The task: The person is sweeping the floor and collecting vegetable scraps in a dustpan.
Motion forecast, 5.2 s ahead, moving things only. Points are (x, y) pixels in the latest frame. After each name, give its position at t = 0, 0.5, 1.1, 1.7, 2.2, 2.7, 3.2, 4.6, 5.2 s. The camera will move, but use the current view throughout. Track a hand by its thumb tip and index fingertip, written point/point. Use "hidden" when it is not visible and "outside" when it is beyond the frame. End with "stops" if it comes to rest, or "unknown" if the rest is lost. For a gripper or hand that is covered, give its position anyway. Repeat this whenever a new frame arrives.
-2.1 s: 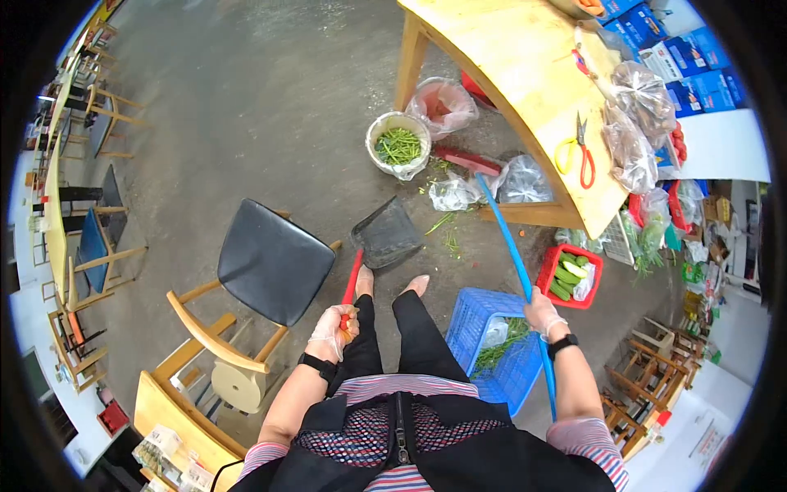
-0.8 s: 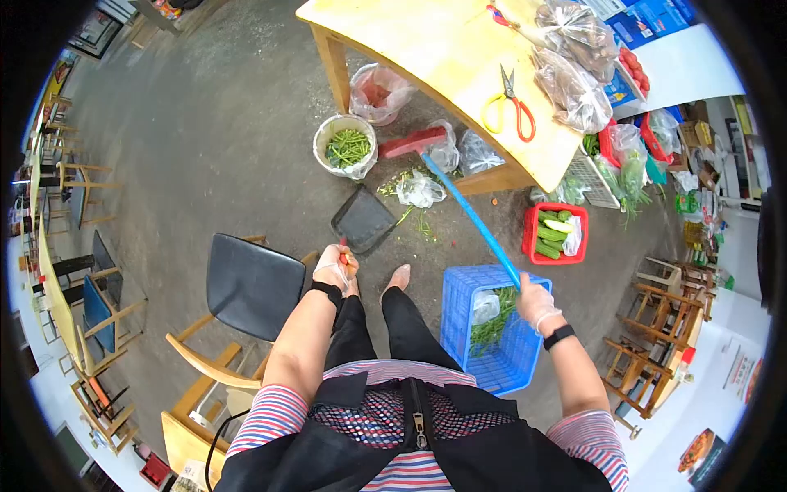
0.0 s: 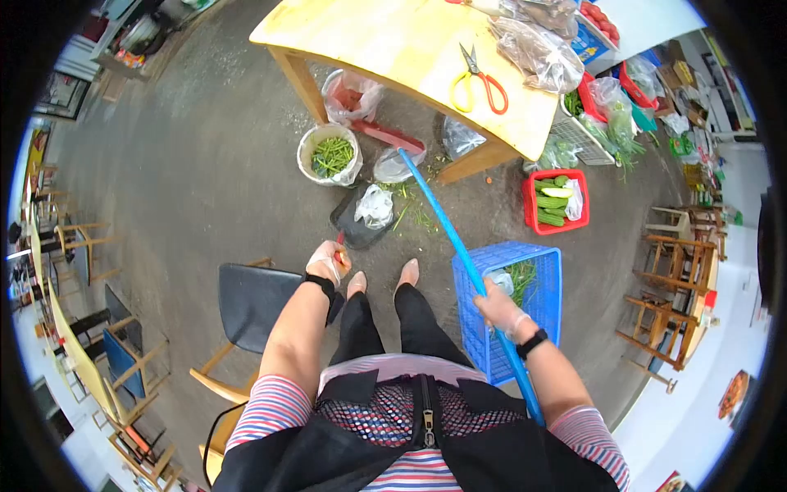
broom with blue handle and red head: (445, 225) (436, 229) (410, 259) (414, 261) (395, 307) (459, 372) (518, 440) (505, 291) (490, 276)
black dustpan with red handle: (360, 218) (353, 214) (353, 221) (356, 223) (367, 243) (467, 356) (550, 374) (373, 274) (356, 249)
crumpled whitish plastic bag: (374, 207) (372, 204) (372, 207) (370, 210) (360, 228) (425, 245) (517, 281) (524, 314) (524, 314)
clear plastic bag: (396, 165) (396, 165) (396, 165) (383, 201) (386, 242) (484, 324) (550, 377) hidden hidden
left hand: (343, 244)/(338, 245) (336, 241)/(330, 242) (339, 240)/(337, 237) (338, 228)/(331, 228) (349, 243)/(342, 242) (421, 376)/(428, 375) (470, 412)/(469, 409) (310, 368)/(309, 359) (304, 322)/(302, 318)
right hand: (478, 298)/(479, 290) (453, 300)/(456, 290) (449, 382)/(446, 372) (432, 344)/(434, 335) (419, 405)/(423, 393) (446, 469)/(451, 460) outside (497, 323)/(498, 325) (490, 339)/(493, 334)

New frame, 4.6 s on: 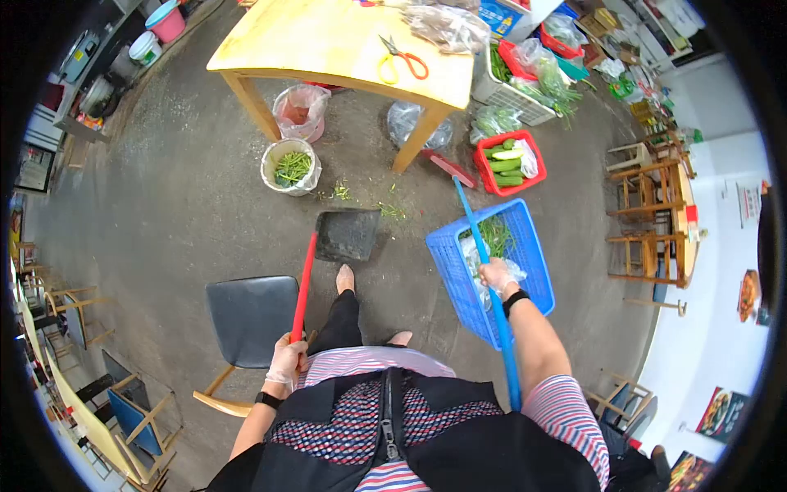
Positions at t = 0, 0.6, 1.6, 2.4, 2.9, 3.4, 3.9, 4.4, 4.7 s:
broom with blue handle and red head: (476, 234) (457, 220) (467, 223) (478, 188) (485, 241) (450, 253) (394, 231) (435, 232) (421, 224)
black dustpan with red handle: (346, 235) (327, 224) (328, 219) (332, 216) (333, 231) (351, 233) (333, 239) (325, 247) (325, 239)
left hand: (306, 341)/(303, 334) (293, 302)/(290, 299) (303, 296)/(300, 295) (305, 305)/(304, 303) (298, 294)/(293, 294) (298, 278)/(293, 279) (299, 287)/(295, 289) (296, 295)/(293, 298) (295, 289)/(294, 291)
right hand: (479, 267)/(480, 269) (474, 276)/(476, 274) (474, 269)/(477, 265) (474, 206)/(475, 212) (514, 293)/(516, 291) (459, 311)/(462, 310) (442, 285)/(444, 281) (496, 261)/(494, 255) (469, 261)/(469, 258)

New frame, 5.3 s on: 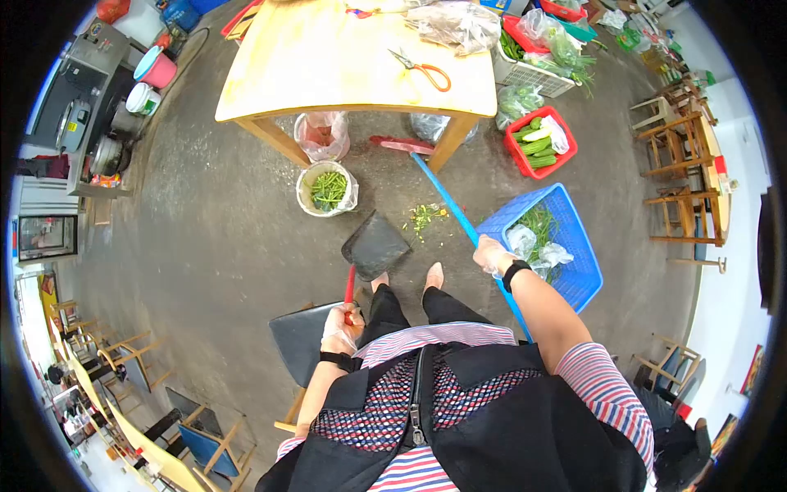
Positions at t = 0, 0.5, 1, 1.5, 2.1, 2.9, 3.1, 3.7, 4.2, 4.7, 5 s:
broom with blue handle and red head: (457, 213) (421, 200) (417, 204) (415, 204) (445, 253) (465, 270) (469, 264) (426, 299) (440, 286) (429, 309) (381, 326)
black dustpan with red handle: (375, 246) (349, 235) (339, 232) (337, 236) (349, 229) (374, 227) (376, 229) (374, 237) (367, 245) (363, 251) (362, 251)
green vegetable scraps: (424, 218) (424, 218) (424, 218) (424, 218) (424, 218) (424, 218) (424, 218) (380, 238) (371, 241) stops
left hand: (351, 301)/(349, 302) (325, 286)/(321, 288) (314, 281)/(311, 282) (311, 278)/(309, 280) (322, 262)/(319, 263) (340, 250)/(334, 251) (340, 250)/(333, 251) (347, 242)/(341, 244) (329, 262)/(324, 262) (330, 256)/(327, 255) (334, 256)/(332, 254)
right hand: (482, 250)/(483, 246) (441, 250)/(444, 254) (433, 251)/(437, 251) (433, 243)/(438, 242) (481, 336)/(484, 330) (474, 337)/(477, 339) (473, 332)/(477, 332) (463, 377)/(469, 370) (474, 365)/(478, 359) (437, 377)/(442, 372) (405, 404)/(407, 403)

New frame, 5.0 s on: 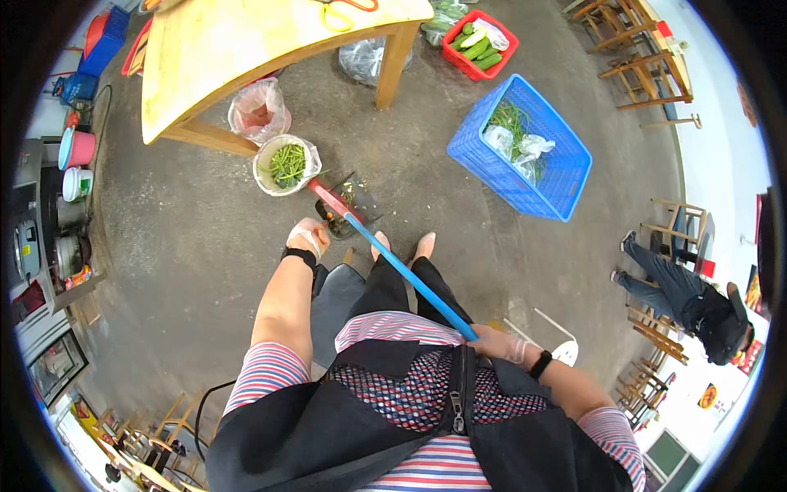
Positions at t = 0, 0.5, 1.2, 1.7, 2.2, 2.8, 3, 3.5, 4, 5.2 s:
broom with blue handle and red head: (403, 271) (433, 225) (474, 226) (485, 249) (495, 257) (437, 268) (432, 299) (408, 285) (445, 274) (476, 302)
black dustpan with red handle: (348, 204) (343, 220) (351, 213) (366, 197) (386, 178) (393, 153) (385, 161) (396, 163) (391, 158) (560, 134)
green vegetable scraps: (344, 200) (340, 221) (340, 218) (346, 202) (362, 183) (380, 158) (371, 163) (382, 164) (381, 160) (541, 134)
left hand: (322, 223)/(319, 222) (310, 248)/(306, 248) (307, 247)/(302, 247) (311, 221)/(305, 220) (321, 187)/(317, 186) (343, 147)/(338, 145) (348, 145)/(345, 141) (370, 143)/(368, 138) (358, 142)/(357, 138) (416, 41)/(416, 74)
right hand: (464, 341)/(465, 340) (471, 291)/(473, 283) (497, 295)/(497, 291) (502, 333)/(504, 326) (502, 342)/(507, 339) (412, 357)/(418, 356) (378, 369)/(381, 369) (355, 339)/(360, 342) (400, 320)/(400, 324) (420, 354)/(421, 360)

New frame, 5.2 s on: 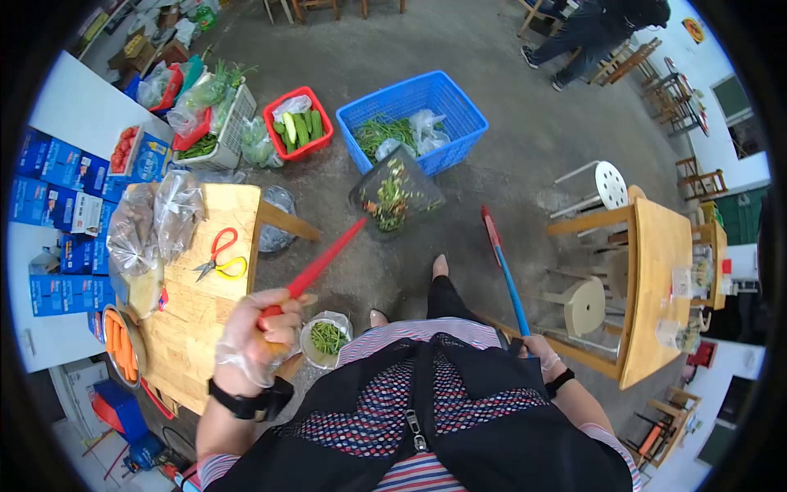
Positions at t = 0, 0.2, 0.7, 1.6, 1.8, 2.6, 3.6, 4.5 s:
broom with blue handle and red head: (507, 273) (523, 253) (554, 187) (505, 62) (501, 50) (479, 52) (487, 51) (483, 113)
black dustpan with red handle: (393, 193) (445, 100) (428, 84) (386, 95) (399, 89) (387, 117) (440, 118) (514, 166)
green vegetable scraps: (390, 197) (436, 105) (435, 107) hidden hidden hidden hidden hidden
left hand: (288, 289)/(311, 295) (338, 202)/(360, 209) (432, 184)/(417, 175) (435, 166)/(426, 172) (450, 141)/(447, 149) (479, 144)/(469, 153) (513, 146)/(513, 156) (568, 192)/(572, 190)
right hand: (519, 339)/(523, 342) (537, 318)/(544, 320) (577, 265)/(579, 270) (593, 100)/(590, 100) (584, 79)/(582, 78) (552, 61)/(549, 61) (544, 51)/(540, 53) (548, 77)/(549, 79)

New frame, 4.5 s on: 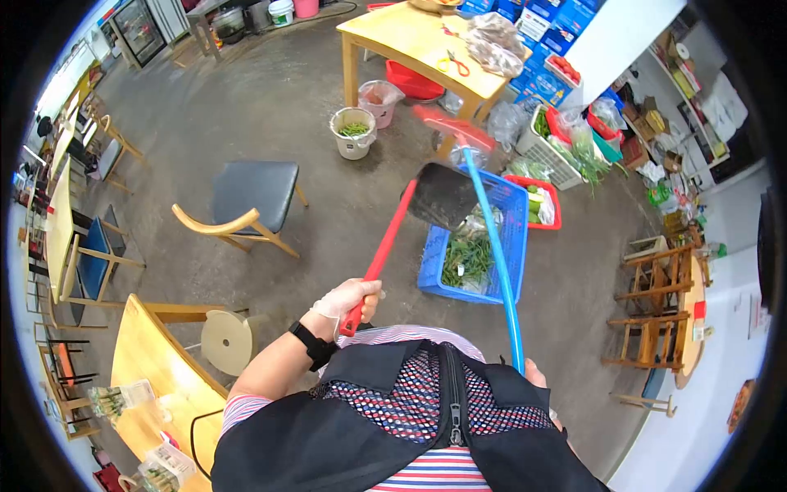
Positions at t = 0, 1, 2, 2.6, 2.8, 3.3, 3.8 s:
broom with blue handle and red head: (494, 240) (346, 103) (301, 56) (299, 28) (308, 16) outside outside
black dustpan with red handle: (439, 197) (316, 105) (256, 92) (248, 68) (248, 59) (271, 13) outside
left hand: (380, 280)/(379, 293) (323, 118)/(323, 120) (250, 98)/(250, 99) (238, 75)/(237, 76) (235, 65)/(233, 65) (267, 15)/(266, 15) outside
right hand: (519, 361)/(515, 367) (379, 129)/(380, 132) (323, 63)/(326, 62) (313, 33)/(316, 34) (316, 23)/(318, 23) outside outside

